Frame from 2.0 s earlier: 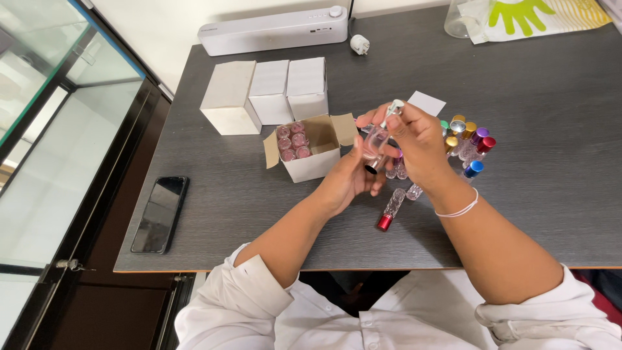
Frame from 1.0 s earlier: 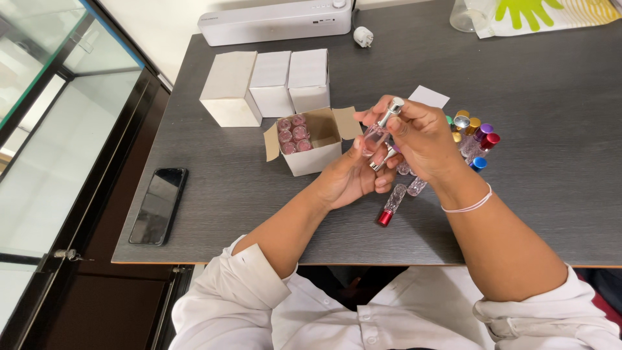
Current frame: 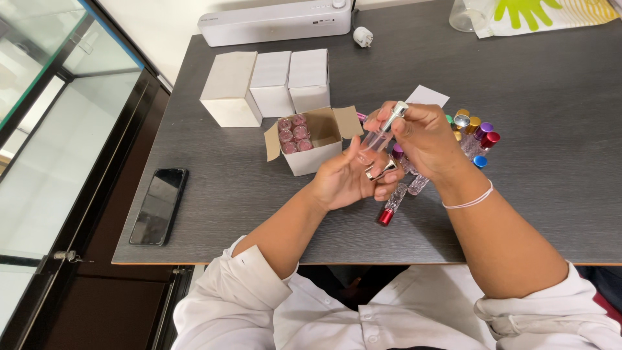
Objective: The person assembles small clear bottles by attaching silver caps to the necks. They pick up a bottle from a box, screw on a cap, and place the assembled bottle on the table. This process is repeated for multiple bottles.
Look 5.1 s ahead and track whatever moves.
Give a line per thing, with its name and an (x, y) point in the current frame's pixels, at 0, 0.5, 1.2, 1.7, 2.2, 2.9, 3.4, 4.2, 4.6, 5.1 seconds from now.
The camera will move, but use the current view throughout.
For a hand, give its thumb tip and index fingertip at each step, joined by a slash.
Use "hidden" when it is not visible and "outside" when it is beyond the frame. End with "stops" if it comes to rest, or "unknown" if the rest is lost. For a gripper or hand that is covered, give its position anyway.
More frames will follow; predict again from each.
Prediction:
clear glass bottle with silver spray top: (382, 133) (384, 124) stops
shiny silver cap: (381, 170) (377, 164) (373, 157) (374, 154) (359, 150) (377, 153) (371, 152) (385, 164) stops
left hand: (355, 135)/(377, 174) (376, 146)/(388, 153) (354, 125)/(391, 150) (363, 132)/(389, 147) (388, 144)/(379, 148) (358, 125)/(378, 152) (359, 127)/(378, 147) (356, 128)/(390, 166) (356, 130)/(374, 165) (379, 141)/(387, 150)
right hand: (394, 122)/(381, 119) (389, 113)/(376, 110) (393, 108)/(380, 105) (395, 104)/(382, 103) (389, 98)/(379, 98) (388, 106)/(377, 90) (383, 111)/(377, 96) (390, 108)/(376, 98) (383, 124)/(370, 108) (384, 107)/(374, 98)

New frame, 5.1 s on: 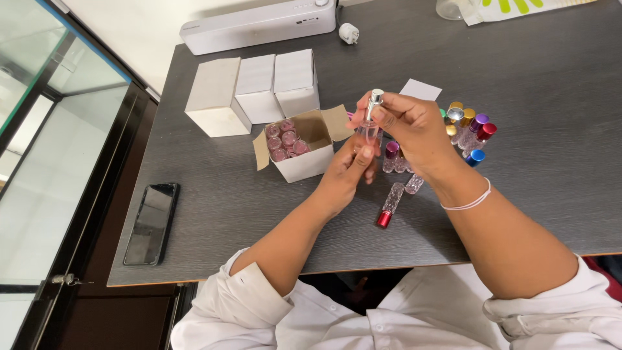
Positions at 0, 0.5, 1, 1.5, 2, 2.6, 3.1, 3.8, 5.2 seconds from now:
clear glass bottle with silver spray top: (370, 123) (368, 128) (374, 131) (371, 128) (365, 139) (372, 136) (368, 124) stops
shiny silver cap: (373, 170) (372, 168) (367, 166) (369, 178) (371, 190) (374, 172) hidden hidden (372, 163)
left hand: (369, 144)/(378, 153) (339, 136)/(383, 166) (353, 144)/(378, 164) (365, 147)/(384, 155) (339, 136)/(355, 193) (349, 146)/(371, 178) (366, 140)/(382, 155) (360, 142)/(377, 153) (354, 139)/(392, 152)
right hand: (371, 110)/(359, 101) (384, 112)/(364, 105) (382, 121)/(369, 116) (374, 116)/(361, 113) (374, 140)/(357, 121) (380, 131)/(366, 120) (373, 111)/(361, 107) (375, 107)/(360, 105) (384, 106)/(362, 112)

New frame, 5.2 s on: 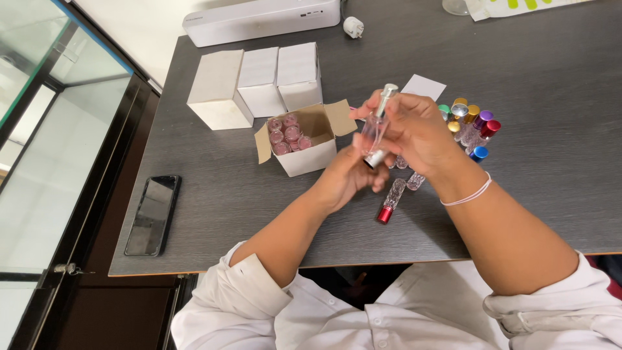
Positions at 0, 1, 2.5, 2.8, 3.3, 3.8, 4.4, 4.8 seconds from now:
clear glass bottle with silver spray top: (376, 121) (373, 122) (373, 130) (382, 134) (379, 125) (373, 119) stops
shiny silver cap: (375, 158) (350, 130) hidden (378, 178) (370, 161) (349, 149) (372, 159) (364, 154)
left hand: (358, 134)/(395, 147) (377, 145)/(374, 144) (393, 153)/(386, 139) (346, 135)/(385, 184) (361, 149)/(381, 158) (378, 146)/(368, 149) (354, 124)/(396, 147) (359, 127)/(380, 139)
right hand: (389, 100)/(366, 106) (374, 111)/(367, 109) (371, 128)/(359, 121) (400, 113)/(376, 114) (390, 107)/(374, 109) (375, 104)/(361, 103) (379, 101)/(364, 102) (379, 99)/(365, 99)

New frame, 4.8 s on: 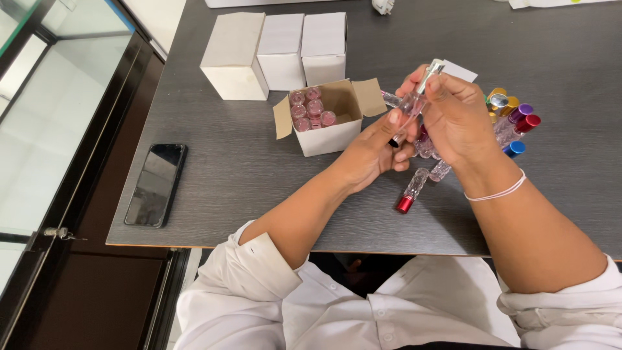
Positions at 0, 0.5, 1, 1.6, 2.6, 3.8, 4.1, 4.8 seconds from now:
clear glass bottle with silver spray top: (413, 100) (412, 98) (407, 100) (404, 107) (415, 108) (396, 122) (405, 119) (411, 127)
shiny silver cap: (398, 139) (396, 142) (393, 146) (391, 161) (393, 153) (396, 147) (394, 149) (398, 161)
left hand: (398, 109)/(417, 124) (399, 115)/(414, 131) (383, 102)/(415, 146) (375, 103)/(382, 157) (386, 120)/(418, 155) (381, 121)/(404, 140) (393, 131)/(410, 138) (393, 146)/(419, 159)
right hand: (430, 78)/(410, 78) (422, 75)/(408, 75) (423, 77)/(409, 80) (420, 87)/(409, 83) (434, 77)/(414, 75) (389, 110)/(387, 120) (403, 105)/(392, 108) (421, 113)/(405, 122)

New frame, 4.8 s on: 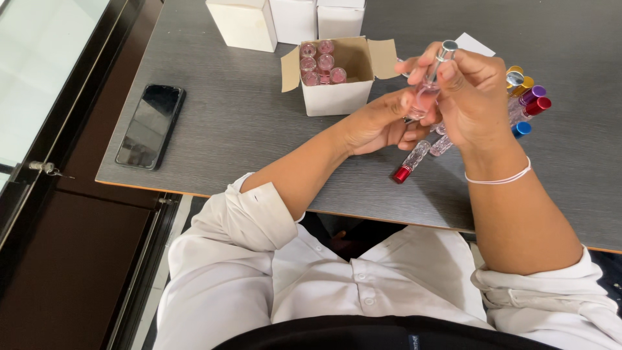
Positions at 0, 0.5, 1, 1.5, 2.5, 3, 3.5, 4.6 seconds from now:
clear glass bottle with silver spray top: (430, 84) (427, 84) (419, 87) (430, 69) (416, 80) (396, 74) (380, 85) (402, 74)
shiny silver cap: (410, 119) (405, 109) (402, 112) (408, 113) (393, 116) (385, 123) (377, 130) hidden
left hand: (409, 100)/(431, 120) (435, 118)/(434, 113) (434, 119)/(427, 120) (415, 90)/(419, 117) (399, 90)/(405, 115) (388, 97)/(390, 112) (362, 89)/(388, 131) (393, 96)/(404, 95)
right hand: (445, 66)/(424, 79) (430, 63)/(409, 72) (422, 67)/(399, 76) (441, 56)/(421, 44) (422, 65)/(413, 63) (397, 65)/(387, 53) (386, 75)/(370, 51) (413, 58)/(395, 48)

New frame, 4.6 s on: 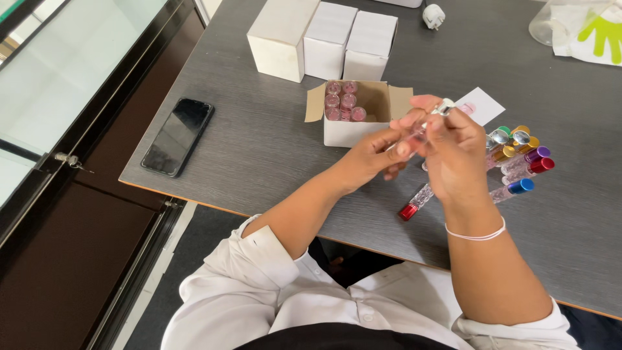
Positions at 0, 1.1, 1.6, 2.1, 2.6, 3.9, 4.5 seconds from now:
shiny silver cap: hidden (396, 158) (399, 157) (391, 141) (396, 158) stops
left hand: (410, 145)/(420, 144) (394, 116)/(420, 156) (402, 129)/(417, 157) (418, 148)/(418, 149) (401, 125)/(419, 156) (381, 115)/(421, 166) (410, 144)/(417, 159)
right hand: (433, 118)/(418, 104) (446, 106)/(419, 95) (445, 114)/(421, 104) (448, 107)/(427, 99) (459, 113)/(429, 96) (454, 108)/(427, 111) (453, 109)/(427, 115)

